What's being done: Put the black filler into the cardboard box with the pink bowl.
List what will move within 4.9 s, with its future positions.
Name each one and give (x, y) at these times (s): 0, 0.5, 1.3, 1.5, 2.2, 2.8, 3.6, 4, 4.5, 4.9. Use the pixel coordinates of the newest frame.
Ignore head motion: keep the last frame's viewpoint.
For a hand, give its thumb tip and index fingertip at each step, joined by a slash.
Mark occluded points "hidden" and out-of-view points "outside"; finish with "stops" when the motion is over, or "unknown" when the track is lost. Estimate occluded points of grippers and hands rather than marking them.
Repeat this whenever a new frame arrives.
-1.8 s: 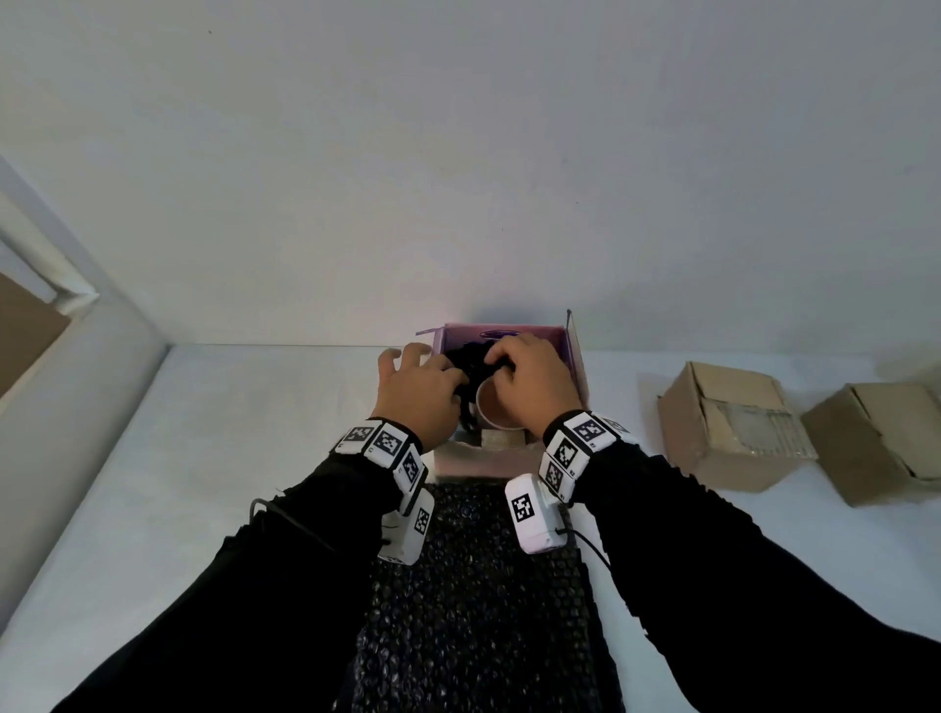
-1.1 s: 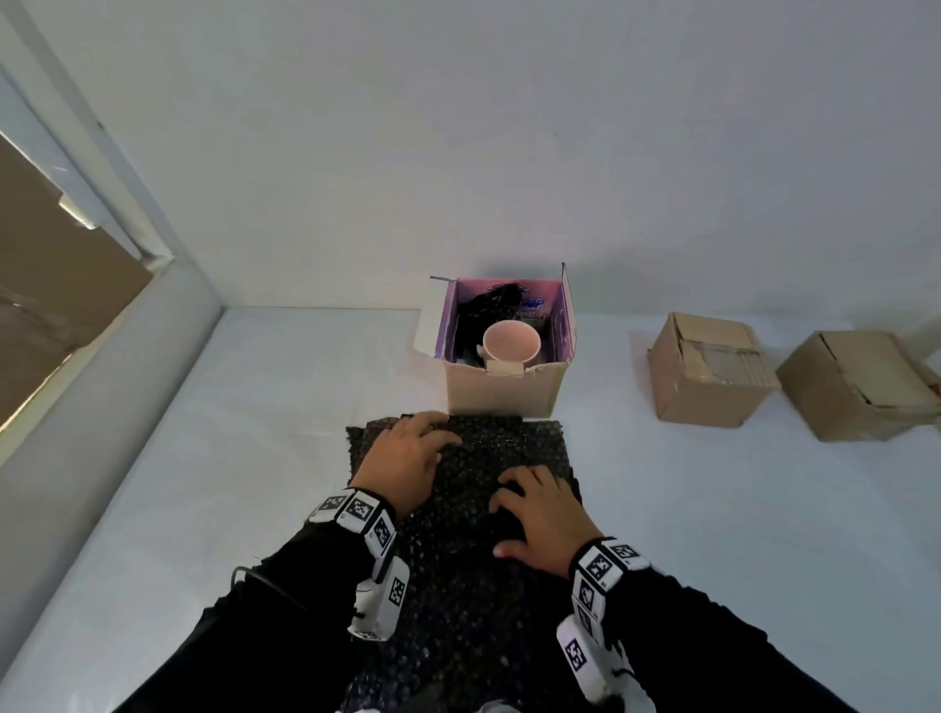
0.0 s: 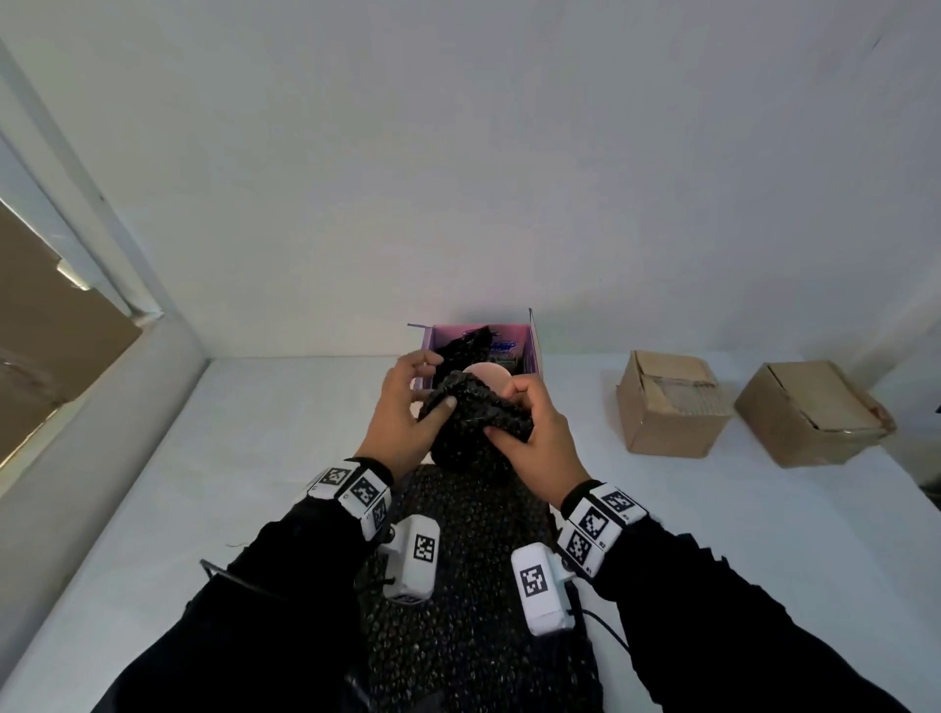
black bubble wrap sheet: (473, 422) (476, 354) (488, 347) (486, 351) (485, 352) (479, 347) (493, 354) stops
black bubble wrap sheet: (478, 603) (478, 603) (478, 603) (478, 603) (478, 603) (478, 603) (458, 592) (471, 581) (487, 561) (488, 503)
left hand: (449, 397)/(446, 369) (468, 360)/(465, 344) (473, 372)/(480, 331) (471, 376)/(480, 351) (468, 385)/(482, 370) (465, 381)/(473, 372) (441, 586)/(440, 523) (452, 480)/(435, 482) (477, 432)/(475, 428) (489, 505)/(469, 449)
right hand: (487, 427)/(502, 401) (491, 372)/(495, 336) (486, 371)/(500, 349) (491, 360)/(498, 339) (501, 366)/(497, 360) (502, 360)/(494, 357) (492, 560)/(489, 544) (486, 493)/(501, 447) (477, 474)/(491, 443) (531, 428)/(530, 406)

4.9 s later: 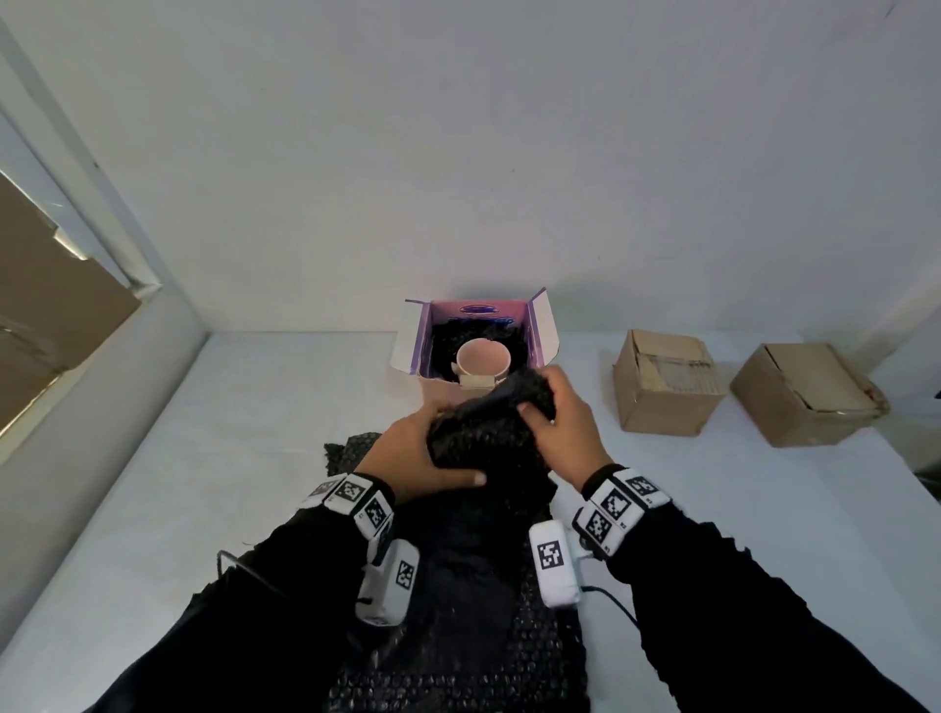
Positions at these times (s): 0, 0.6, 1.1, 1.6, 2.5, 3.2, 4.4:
black bubble wrap sheet: (482, 478) (484, 430) (484, 327) (502, 356) (493, 372) (515, 370) (511, 370)
left hand: (479, 476)/(461, 422) (431, 448)/(424, 401) (457, 324)/(438, 288) (467, 360)/(477, 330) (457, 368)/(455, 334) (468, 376)/(486, 353) (481, 380)/(481, 367)
right hand: (523, 402)/(522, 380) (498, 381)/(521, 364) (527, 300)/(522, 282) (516, 309)/(484, 315) (502, 362)/(490, 364) (506, 346)/(513, 313) (509, 360)/(509, 360)

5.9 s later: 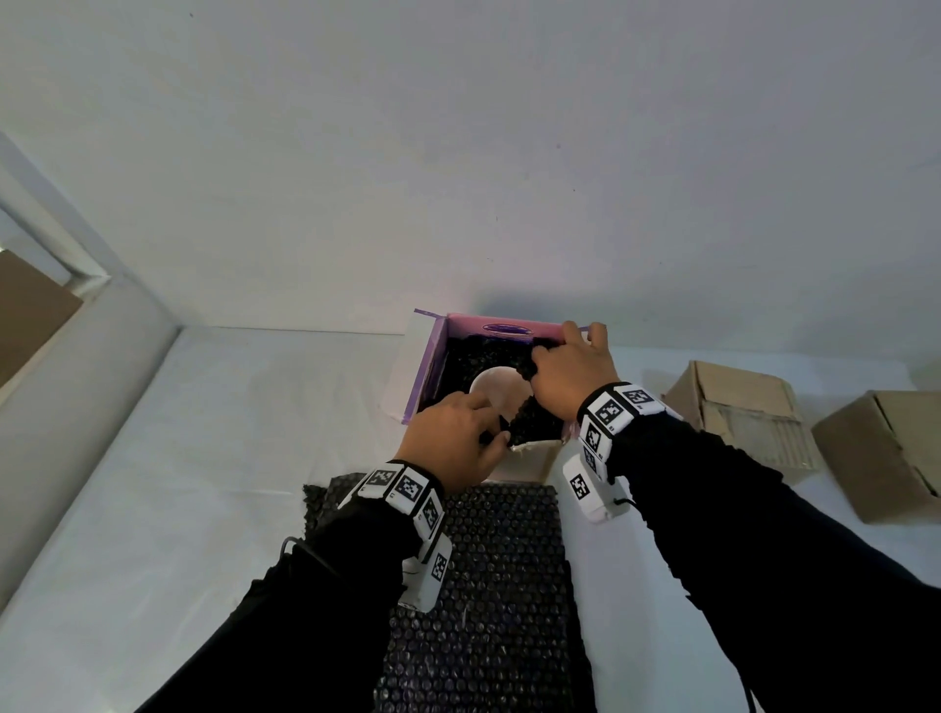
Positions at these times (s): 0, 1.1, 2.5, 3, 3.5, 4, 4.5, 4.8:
black bubble wrap sheet: (532, 420) (516, 439) (538, 429) (558, 438) (558, 438) (558, 438) (558, 438) hidden
black bubble wrap sheet: (482, 595) (482, 595) (482, 595) (467, 660) (462, 667) (480, 563) (510, 535) (512, 480)
left hand: (506, 437)/(491, 441) (477, 444)/(486, 420) (475, 454)/(460, 454) (461, 583)/(461, 544) (454, 618)/(455, 515) (472, 508)/(453, 469) (442, 515)/(453, 476) (434, 486)/(449, 447)
right hand: (540, 371)/(541, 372) (532, 462)/(537, 432) (540, 454)/(540, 383) (502, 611)/(537, 584) (508, 570)/(500, 560) (502, 530)/(503, 500) (517, 580)/(520, 492) (562, 472)/(543, 441)

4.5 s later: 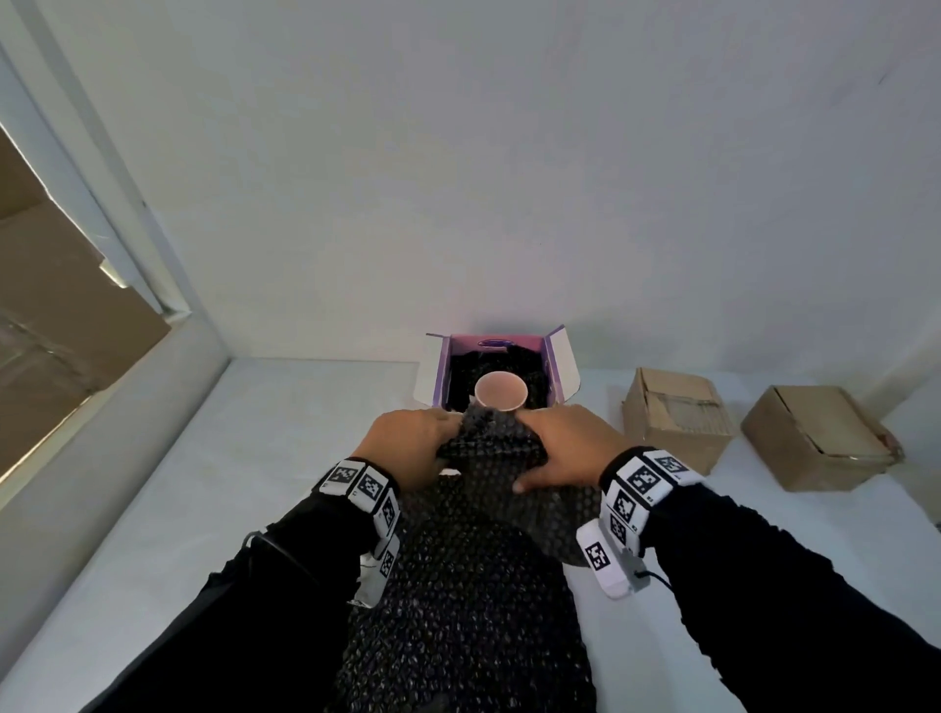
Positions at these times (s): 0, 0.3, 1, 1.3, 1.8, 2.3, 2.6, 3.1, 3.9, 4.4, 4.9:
black bubble wrap sheet: (503, 473) (504, 434) (490, 325) (478, 340) (465, 371) (459, 380) (459, 376) (471, 364) (466, 371) (463, 384) (463, 384)
black bubble wrap sheet: (463, 617) (463, 617) (463, 617) (463, 617) (463, 617) (463, 617) (463, 617) (463, 617) (463, 617) (463, 617) (459, 553)
left hand: (453, 450)/(461, 427) (447, 430)/(458, 407) (446, 347)/(448, 334) (464, 386)/(462, 382) (468, 405)/(461, 376) (472, 404)/(456, 414) (486, 427)/(461, 416) (478, 383)/(471, 386) (495, 414)/(465, 412) (462, 435)/(458, 435) (450, 513)/(451, 488)
right hand: (508, 488)/(509, 437) (538, 418)/(524, 401) (531, 319)/(516, 299) (489, 328)/(495, 319) (479, 356)/(456, 353) (472, 376)/(463, 364) (476, 366)/(466, 365) (507, 369)/(504, 351) (527, 378)/(527, 378) (516, 425)/(514, 421) (502, 529)/(503, 487)

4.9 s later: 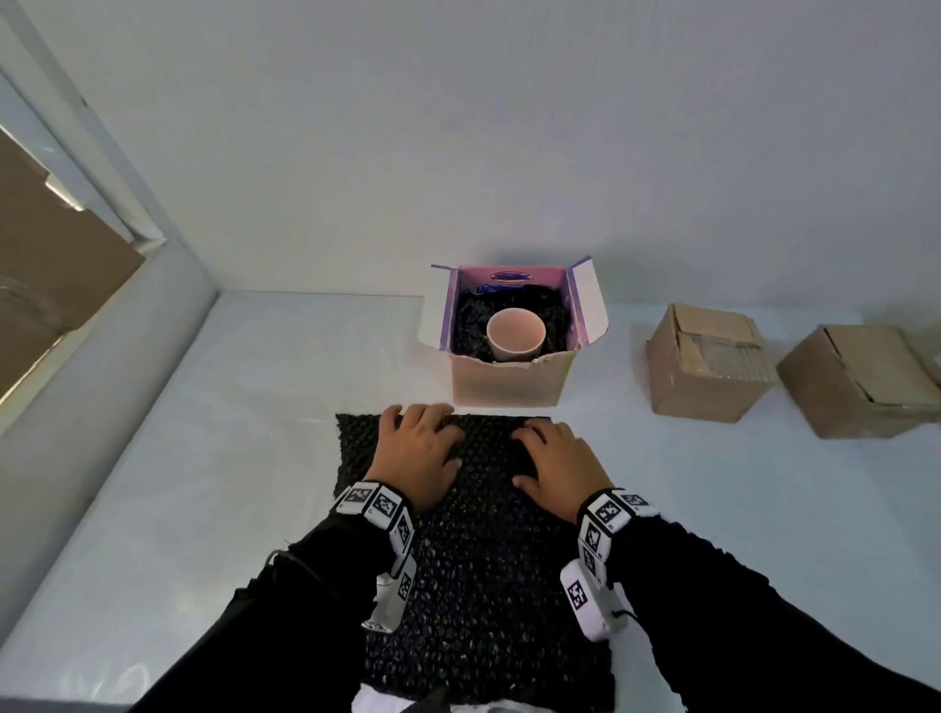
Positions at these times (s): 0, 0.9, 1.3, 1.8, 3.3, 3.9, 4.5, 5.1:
black bubble wrap sheet: (478, 551) (484, 487) (503, 383) (509, 172) (515, 293) (516, 296) (515, 296) (511, 330)
left hand: (460, 463)/(461, 436) (434, 425)/(437, 417) (452, 328)/(450, 306) (432, 201)/(461, 149) (479, 338)/(487, 321) (469, 390)/(473, 383) (465, 392)/(479, 381) (475, 405)/(485, 392)
right hand: (515, 478)/(516, 434) (533, 444)/(527, 396) (559, 318)/(552, 308) (562, 215)/(581, 146) (558, 328)/(543, 310) (538, 362)/(531, 353) (556, 374)/(545, 375) (559, 394)/(537, 382)

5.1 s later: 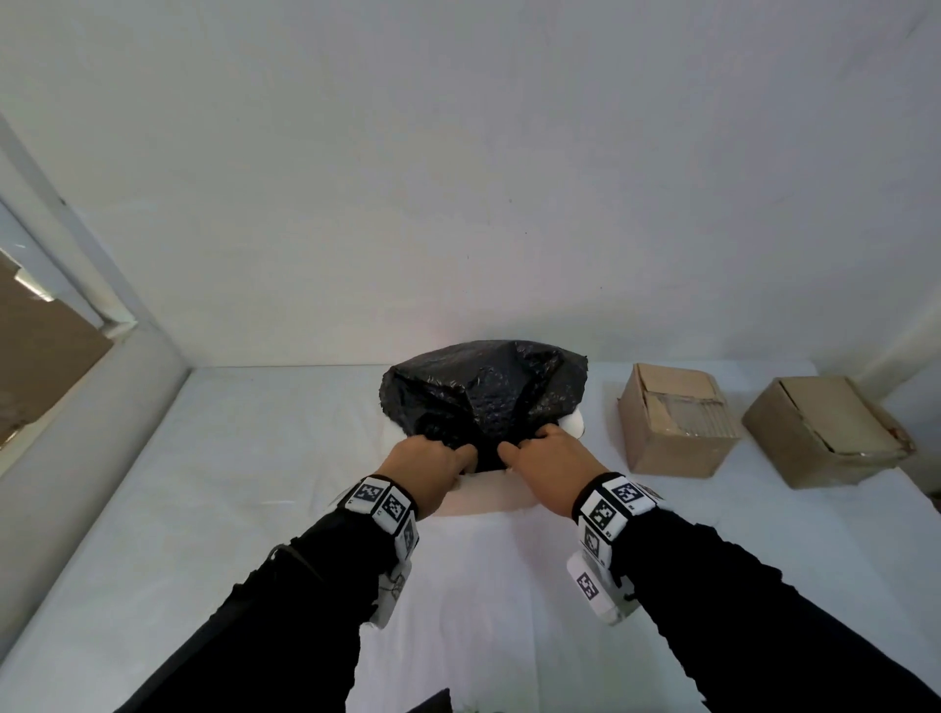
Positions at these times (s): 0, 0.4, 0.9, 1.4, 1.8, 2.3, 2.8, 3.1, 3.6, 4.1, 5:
open pink-lined cardboard box: (485, 484) (485, 484) (485, 484) (485, 484) (485, 484) (485, 484) (485, 484) (485, 484) (485, 484) (485, 484) (476, 453)
black bubble wrap sheet: (484, 397) (479, 420) (470, 421) (462, 425) (459, 428) (472, 437) (475, 432) (473, 435) (473, 448) (480, 444) (478, 433)
left hand: (451, 478)/(460, 463) (472, 453)/(441, 451) (400, 405)/(403, 393) (433, 411)/(435, 378) (426, 410)/(407, 397) (440, 411)/(438, 410) (461, 422)/(446, 389) (464, 428)/(442, 407) (459, 422)/(440, 420) (435, 429)/(442, 404) (471, 473)/(465, 455)
right hand: (534, 462)/(511, 450) (502, 459)/(506, 451) (544, 386)/(528, 377) (508, 427)/(508, 421) (477, 418)/(488, 383) (509, 413)/(503, 405) (505, 405)/(500, 395) (507, 401)/(497, 389) (487, 421)/(477, 407) (521, 408)/(521, 409) (508, 514)/(526, 489)

